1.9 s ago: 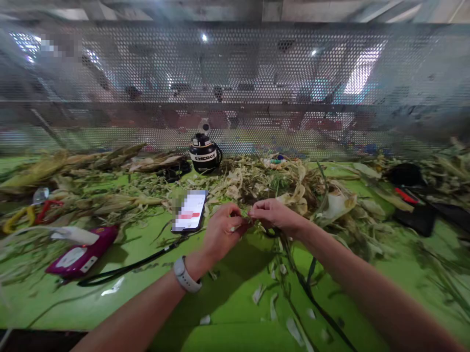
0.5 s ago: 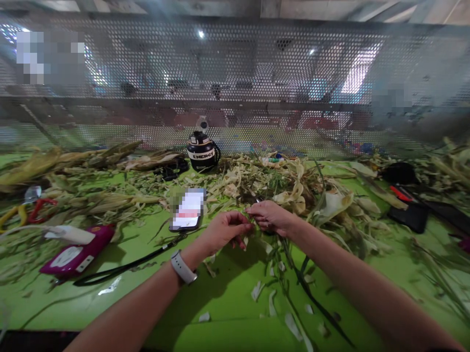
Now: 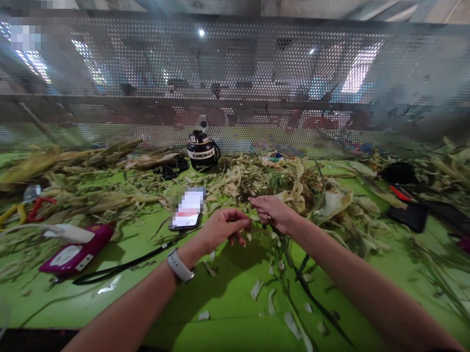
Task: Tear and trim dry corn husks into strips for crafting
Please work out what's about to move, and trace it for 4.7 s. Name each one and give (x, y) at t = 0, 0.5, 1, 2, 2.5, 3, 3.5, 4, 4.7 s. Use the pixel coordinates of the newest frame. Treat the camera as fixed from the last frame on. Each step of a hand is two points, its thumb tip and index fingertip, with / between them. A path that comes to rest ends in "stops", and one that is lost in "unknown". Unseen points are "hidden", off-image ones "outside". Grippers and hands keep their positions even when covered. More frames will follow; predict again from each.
dry corn husk piece: (249, 227) (248, 235) (249, 235) (253, 241) (253, 242) (255, 232) (258, 228) (258, 229) (254, 224)
left hand: (253, 223)/(248, 224) (254, 235)/(253, 238) (260, 237)/(256, 245) (254, 236)/(255, 238) (253, 241)/(255, 240) (249, 232)/(258, 227) (253, 232)/(260, 229) (253, 233)/(260, 229) (252, 223)/(247, 225)
right hand: (247, 200)/(256, 208) (247, 200)/(255, 201) (241, 210)/(244, 208) (261, 246)/(256, 238) (263, 243)/(255, 240) (265, 238)/(258, 235) (262, 230)/(257, 227) (260, 229)/(257, 229) (278, 220)/(276, 221)

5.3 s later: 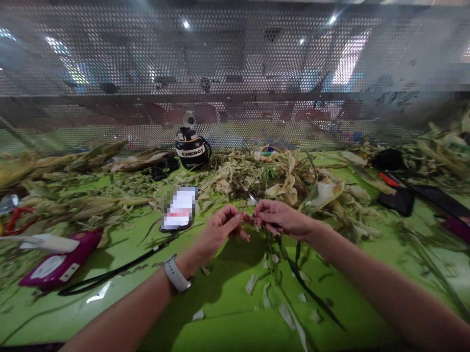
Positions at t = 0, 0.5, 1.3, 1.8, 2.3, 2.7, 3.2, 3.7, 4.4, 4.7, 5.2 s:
left hand: (246, 215)/(241, 221) (252, 220)/(246, 229) (249, 220)/(246, 226) (247, 223)/(245, 226) (248, 229)/(246, 219) (249, 220)/(242, 217) (245, 222)/(240, 222) (242, 227)/(251, 225) (245, 222)/(249, 222) (249, 226)/(251, 226) (248, 224)/(243, 230)
right hand: (255, 216)/(258, 216) (250, 224)/(255, 223) (253, 218)/(255, 220) (252, 217)/(256, 219) (253, 218)/(256, 219) (251, 228)/(250, 229) (249, 236)/(246, 237) (246, 241)/(243, 240) (252, 213)/(256, 217) (245, 222)/(248, 222) (251, 212)/(249, 217)

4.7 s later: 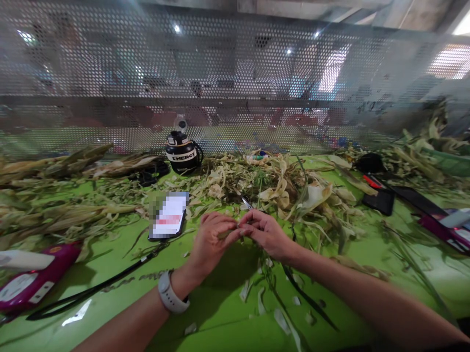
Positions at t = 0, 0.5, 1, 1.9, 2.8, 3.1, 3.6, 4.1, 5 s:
black-handled scissors: (248, 206) (248, 206) (248, 206) (248, 206) (248, 206) (248, 206) (248, 206) (248, 206) (258, 215)
dry corn husk piece: (241, 230) (241, 224) (234, 221) (244, 234) (247, 231) (243, 228) (241, 230) (231, 218) (225, 215)
left hand: (243, 231)/(244, 231) (241, 229)/(236, 235) (228, 214)/(222, 220) (240, 231)/(236, 242) (244, 226)/(240, 227) (242, 222)/(238, 220) (248, 232)/(245, 231) (233, 213)/(231, 214) (227, 207)/(224, 205)
right hand: (238, 227)/(241, 227) (244, 217)/(243, 222) (258, 218)/(266, 220) (250, 215)/(259, 221) (261, 225)/(254, 215) (250, 216)/(254, 224) (245, 219)/(253, 229) (269, 188)/(267, 192) (269, 224)/(270, 220)

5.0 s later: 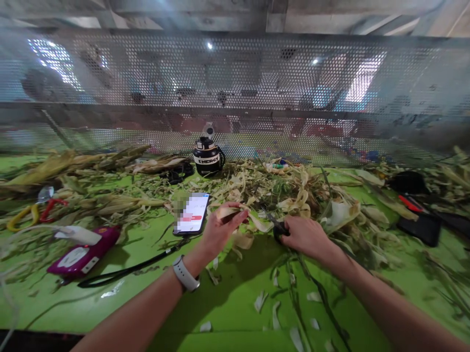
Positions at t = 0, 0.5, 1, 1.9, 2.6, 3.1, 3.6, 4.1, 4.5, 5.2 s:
black-handled scissors: (276, 225) (303, 220) (277, 215) (270, 219) (268, 221) (267, 221) (277, 206) (276, 211) (270, 232) (272, 245)
dry corn husk piece: (245, 220) (237, 217) (239, 221) (242, 223) (238, 217) (242, 222) (239, 212) (244, 216) (245, 217) (253, 228)
left hand: (248, 213)/(244, 211) (234, 202)/(233, 206) (237, 205)/(234, 209) (242, 212)/(240, 217) (233, 203)/(232, 206) (241, 209)/(240, 214) (238, 206)/(236, 202) (245, 213)/(239, 207) (249, 216)/(242, 210) (260, 232)/(255, 224)
right hand: (286, 236)/(288, 232) (309, 228)/(304, 226) (288, 214)/(283, 229) (277, 222)/(282, 236) (276, 221)/(276, 239) (273, 221)/(275, 242) (282, 210)/(279, 222) (272, 220)/(278, 219) (278, 242)/(276, 230) (265, 228)/(270, 233)

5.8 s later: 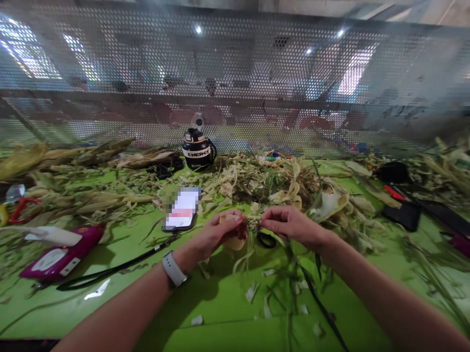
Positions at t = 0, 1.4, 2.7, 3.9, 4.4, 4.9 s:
black-handled scissors: (264, 238) (264, 238) (270, 226) (259, 218) (260, 219) (260, 215)
dry corn husk piece: (249, 226) (244, 219) (229, 203) (230, 207) (235, 209) (232, 211)
left hand: (244, 222)/(245, 225) (250, 220)/(250, 219) (231, 198)/(229, 195) (234, 203)/(224, 198) (238, 210)/(230, 203) (238, 210)/(229, 204)
right hand: (261, 224)/(263, 229) (261, 214)/(264, 220) (283, 234)/(282, 230) (252, 226)/(261, 232) (251, 225)/(260, 232) (252, 220)/(262, 231)

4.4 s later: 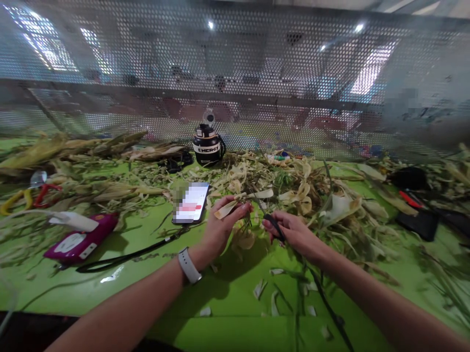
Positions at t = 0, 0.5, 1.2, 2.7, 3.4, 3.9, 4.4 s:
black-handled scissors: (269, 218) (270, 214) (280, 204) (268, 213) (268, 212) (269, 214) (275, 213)
left hand: (248, 208)/(239, 200) (248, 208)/(239, 201) (248, 208)/(241, 205) (246, 203)/(246, 202) (246, 204)/(246, 202) (246, 202)/(245, 200) (242, 200)/(241, 200)
right hand: (261, 224)/(269, 231) (262, 219)/(271, 230) (273, 207)/(277, 218) (265, 218)/(271, 232) (265, 218)/(272, 232) (264, 219)/(274, 230) (278, 218)/(286, 218)

